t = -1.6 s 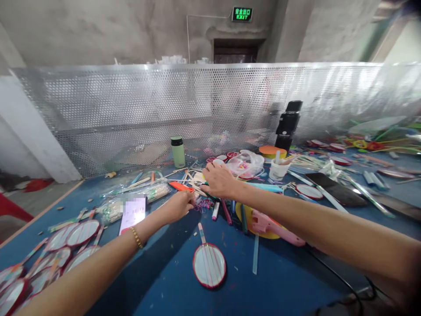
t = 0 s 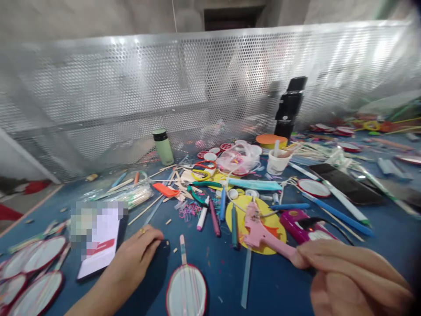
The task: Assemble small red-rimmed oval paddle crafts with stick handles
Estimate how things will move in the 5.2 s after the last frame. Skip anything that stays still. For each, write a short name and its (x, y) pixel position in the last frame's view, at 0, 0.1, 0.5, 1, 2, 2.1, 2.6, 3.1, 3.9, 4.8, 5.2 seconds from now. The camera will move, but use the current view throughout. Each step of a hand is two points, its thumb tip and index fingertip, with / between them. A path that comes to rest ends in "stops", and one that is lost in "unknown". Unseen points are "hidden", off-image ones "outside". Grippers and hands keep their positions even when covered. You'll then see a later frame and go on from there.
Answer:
green-handled cutting pliers: (199, 189) (199, 189) (199, 189) (199, 189) hidden hidden hidden (176, 206) (166, 213) (150, 239) (151, 240)
small wooden stick piece: hidden (166, 239) (166, 222) (165, 227) (164, 237) (164, 238) hidden hidden (130, 206) (122, 204) (126, 204)
pink hot glue gun: (263, 235) (261, 233) (258, 233) hidden hidden hidden hidden (259, 247) stops
left hand: (158, 240)/(163, 242) (158, 239)/(162, 241) (160, 225)/(164, 226) (165, 222)/(171, 220) (165, 232)/(164, 226) (164, 233)/(163, 227) (158, 227)/(160, 227) (164, 245)/(166, 251) (124, 208)/(130, 207) (117, 207)/(124, 210) (122, 207)/(127, 213)
right hand: (312, 269)/(304, 261) (308, 273)/(295, 265) (279, 264)/(271, 261) (206, 185)/(207, 193) (192, 195)/(193, 188) (192, 194)/(193, 189) (197, 171)/(197, 168) (172, 205)/(163, 200) (174, 245)/(158, 215) (158, 285)/(142, 257) (158, 282)/(141, 257)

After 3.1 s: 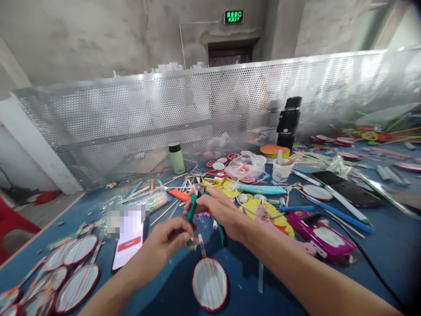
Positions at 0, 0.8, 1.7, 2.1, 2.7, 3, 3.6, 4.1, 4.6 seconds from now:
green-handled cutting pliers: (200, 204) (192, 209) (182, 229) (183, 230) (185, 227) (184, 228) (184, 226) (184, 224) (182, 220)
left hand: (194, 233)/(194, 241) (162, 203)/(163, 204) (156, 203)/(158, 206) (159, 203)/(160, 209) (159, 201)/(160, 206) (160, 204)/(161, 208) (162, 203)/(161, 206) (161, 201)/(163, 203) (159, 201)/(163, 203)
right hand: (197, 203)/(190, 198) (202, 235)/(185, 211) (193, 263)/(177, 243) (193, 260)/(177, 242) (192, 250)/(179, 237) (189, 254)/(177, 239) (194, 251)/(178, 237) (193, 253)/(179, 240) (200, 246)/(182, 205)

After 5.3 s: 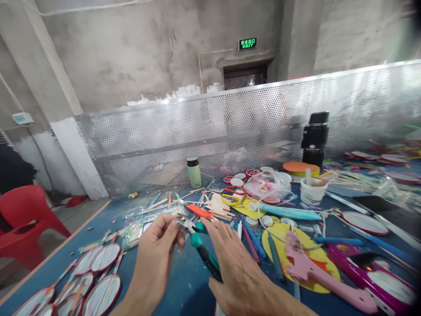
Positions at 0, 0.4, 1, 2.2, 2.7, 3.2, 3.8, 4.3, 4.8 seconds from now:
green-handled cutting pliers: (201, 241) (203, 248) (202, 247) (205, 253) stops
right hand: (223, 280)/(201, 221) (220, 279)/(198, 228) (222, 293)/(198, 267) (218, 291)/(195, 233) (219, 294)/(197, 237) (221, 306)/(192, 267) (220, 300)/(194, 265) (219, 298)/(194, 263) (215, 293)/(197, 265)

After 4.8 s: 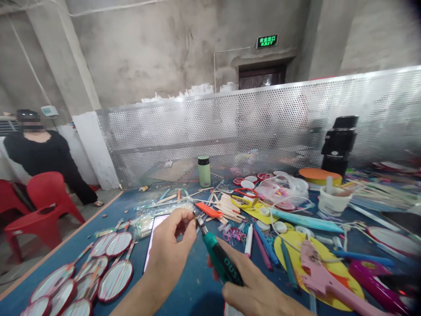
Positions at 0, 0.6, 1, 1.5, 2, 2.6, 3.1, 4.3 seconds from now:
green-handled cutting pliers: (216, 252) (236, 245) (241, 252) (234, 249) (233, 251) (234, 253) (227, 253) (227, 250)
left hand: (194, 222)/(196, 227) (213, 202)/(218, 208) (241, 216)/(243, 226) (237, 219)/(245, 225) (239, 222)/(246, 224) (239, 223)/(247, 223) (238, 221)/(242, 230) (238, 217)/(242, 229)
right hand: (229, 293)/(210, 263) (252, 274)/(238, 265) (246, 275)/(240, 272) (238, 269)/(238, 269) (234, 265)/(234, 262) (237, 269)/(235, 263) (233, 265)/(244, 271) (232, 264)/(240, 274)

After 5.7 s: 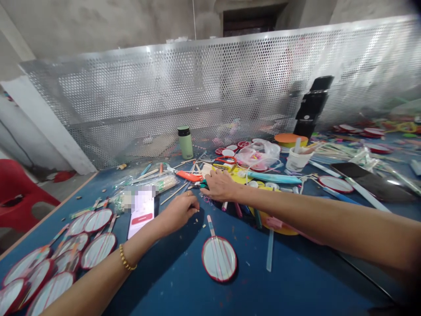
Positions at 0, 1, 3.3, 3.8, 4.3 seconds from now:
left hand: (194, 209)/(199, 212) (206, 212)/(203, 221) (207, 223)/(203, 227) (203, 225)/(207, 228) (202, 227)/(207, 229)
right hand: (201, 190)/(208, 181) (221, 213)/(220, 218) (316, 222)/(306, 220) (282, 227)/(288, 221) unknown

